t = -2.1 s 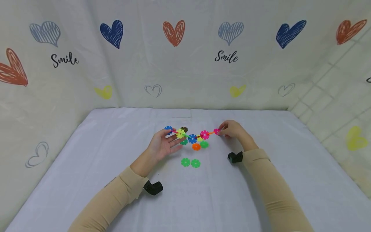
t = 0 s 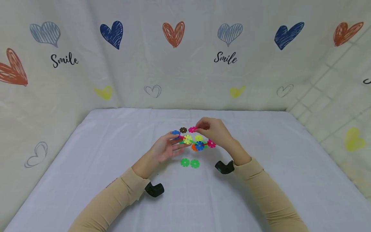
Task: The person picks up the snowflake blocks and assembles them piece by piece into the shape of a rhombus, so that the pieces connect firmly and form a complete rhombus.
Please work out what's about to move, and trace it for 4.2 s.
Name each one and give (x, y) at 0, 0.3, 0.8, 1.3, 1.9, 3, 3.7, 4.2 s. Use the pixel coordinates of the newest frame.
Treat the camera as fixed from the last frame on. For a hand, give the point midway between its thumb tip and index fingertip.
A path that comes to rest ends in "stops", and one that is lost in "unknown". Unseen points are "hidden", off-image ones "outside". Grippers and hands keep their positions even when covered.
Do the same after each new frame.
multicolored snowflake block assembly: (192, 142) (193, 143) (194, 144) (194, 145) (193, 145) (194, 148) (189, 146) (183, 138)
pink snowflake block: (192, 130) (187, 133) (187, 132) (187, 133) (186, 134) (185, 137) (179, 134) (172, 128)
left hand: (182, 134) (185, 134) (186, 134) (184, 135) (183, 135) (189, 135) (184, 134) (176, 128)
right hand: (200, 130) (195, 133) (195, 133) (195, 134) (195, 136) (192, 139) (209, 132) (210, 143)

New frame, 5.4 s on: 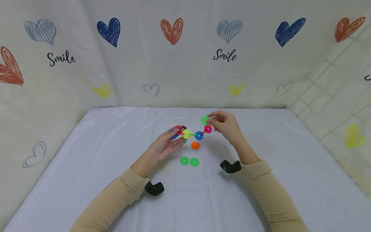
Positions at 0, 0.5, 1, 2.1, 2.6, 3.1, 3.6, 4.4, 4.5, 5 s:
pink snowflake block: (180, 130) (183, 130) (183, 131) (185, 139) (184, 138) (184, 137) (183, 136) (181, 137) stops
light green snowflake block: (205, 120) (191, 125) (191, 127) (187, 132) (187, 130) (186, 131) (187, 130) (185, 129) (184, 130) (182, 132)
left hand: (183, 128) (187, 129) (187, 130) (189, 136) (189, 136) (190, 137) (190, 136) (191, 133) (190, 132) (186, 131)
right hand: (212, 119) (197, 123) (196, 124) (193, 130) (193, 128) (191, 128) (192, 128) (190, 127) stops

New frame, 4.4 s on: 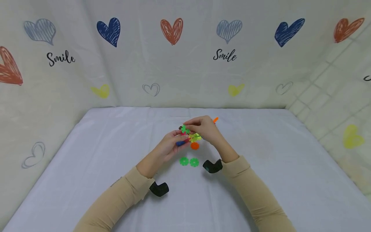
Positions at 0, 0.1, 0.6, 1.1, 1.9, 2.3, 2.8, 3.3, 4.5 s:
multicolored snowflake block assembly: (193, 138) (192, 139) (189, 139) (181, 132) (178, 131) (178, 133) (178, 132) (179, 133) (186, 139)
pink snowflake block: (181, 137) (180, 137) (179, 137) (169, 134) (166, 133) (166, 134) (166, 135) (166, 135) (173, 138)
light green snowflake block: (185, 130) (184, 130) (182, 132) (171, 128) (168, 128) (169, 129) (169, 129) (170, 129) (177, 133)
orange snowflake block: (195, 146) (195, 146) (195, 146) (195, 146) (194, 145) (194, 146) (196, 145) (203, 138) (197, 125)
left hand: (191, 133) (190, 132) (186, 131) (175, 127) (171, 126) (172, 127) (173, 127) (174, 127) (181, 132)
right hand: (190, 127) (188, 127) (190, 125) (212, 119) (200, 145) (200, 146) (202, 143) (210, 137) (204, 124)

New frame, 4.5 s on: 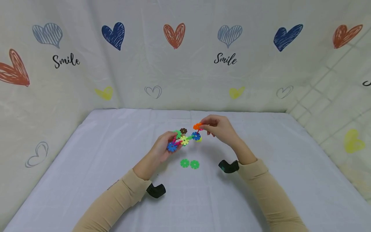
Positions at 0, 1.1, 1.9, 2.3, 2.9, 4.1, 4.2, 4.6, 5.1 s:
multicolored snowflake block assembly: (187, 140) (190, 144) (190, 146) (188, 149) (187, 150) stops
pink snowflake block: (174, 139) (178, 143) (178, 143) (177, 144) stops
light green snowflake block: (179, 134) (183, 137) (184, 139) (183, 140) (183, 141) stops
orange snowflake block: (198, 126) (189, 131) (189, 133) (189, 134) (189, 136) (190, 137) (190, 137) (190, 140) (189, 140)
left hand: (182, 134) (186, 136) (187, 137) (187, 139) (186, 140) stops
right hand: (205, 126) (197, 131) (197, 133) (196, 135) (197, 137) (199, 138) (198, 139) (196, 142) (196, 143)

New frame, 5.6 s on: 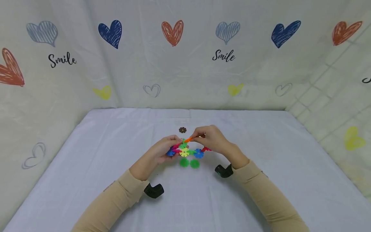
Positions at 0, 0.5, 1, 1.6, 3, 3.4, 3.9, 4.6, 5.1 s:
multicolored snowflake block assembly: (187, 152) (186, 152) (184, 151) (182, 138) (185, 142) (185, 142) (186, 143) stops
pink snowflake block: (176, 146) (174, 147) (171, 146) (169, 139) (172, 143) (173, 144) stops
light green snowflake block: (184, 145) (182, 144) (179, 143) (174, 134) (176, 137) (176, 138) stops
orange snowflake block: (188, 140) (185, 139) (181, 136) (174, 127) (176, 131) (176, 131) (178, 131) (179, 132) (181, 131)
yellow snowflake block: (197, 137) (197, 137) (197, 137) (197, 137) (201, 133) (210, 124) (213, 117) (191, 121) (184, 125)
left hand: (187, 142) (188, 140) (184, 137) (177, 129) (180, 133) (181, 132) (183, 130) (185, 131) (186, 131)
right hand: (197, 141) (194, 139) (202, 130) (208, 134) (208, 132) (216, 122) (219, 115) (196, 119) (190, 122)

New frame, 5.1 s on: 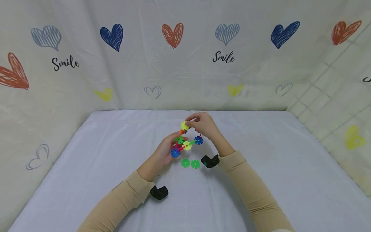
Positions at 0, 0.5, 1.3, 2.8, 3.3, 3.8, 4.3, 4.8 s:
multicolored snowflake block assembly: (188, 145) (189, 146) (188, 145) (188, 145) (186, 143) (184, 140) stops
light green snowflake block: (179, 140) (180, 141) (181, 141) (182, 139) (178, 137) (174, 136) stops
orange snowflake block: (182, 132) (183, 132) (182, 133) (183, 131) (179, 131) (174, 130) stops
yellow snowflake block: (185, 126) (184, 125) (184, 127) (184, 126) (179, 125) (175, 125) stops
left hand: (187, 132) (187, 132) (188, 133) (189, 131) (183, 129) (178, 127) (174, 127) (175, 128)
right hand: (190, 123) (190, 123) (191, 125) (192, 123) (197, 124) (204, 137) (202, 156) (201, 165)

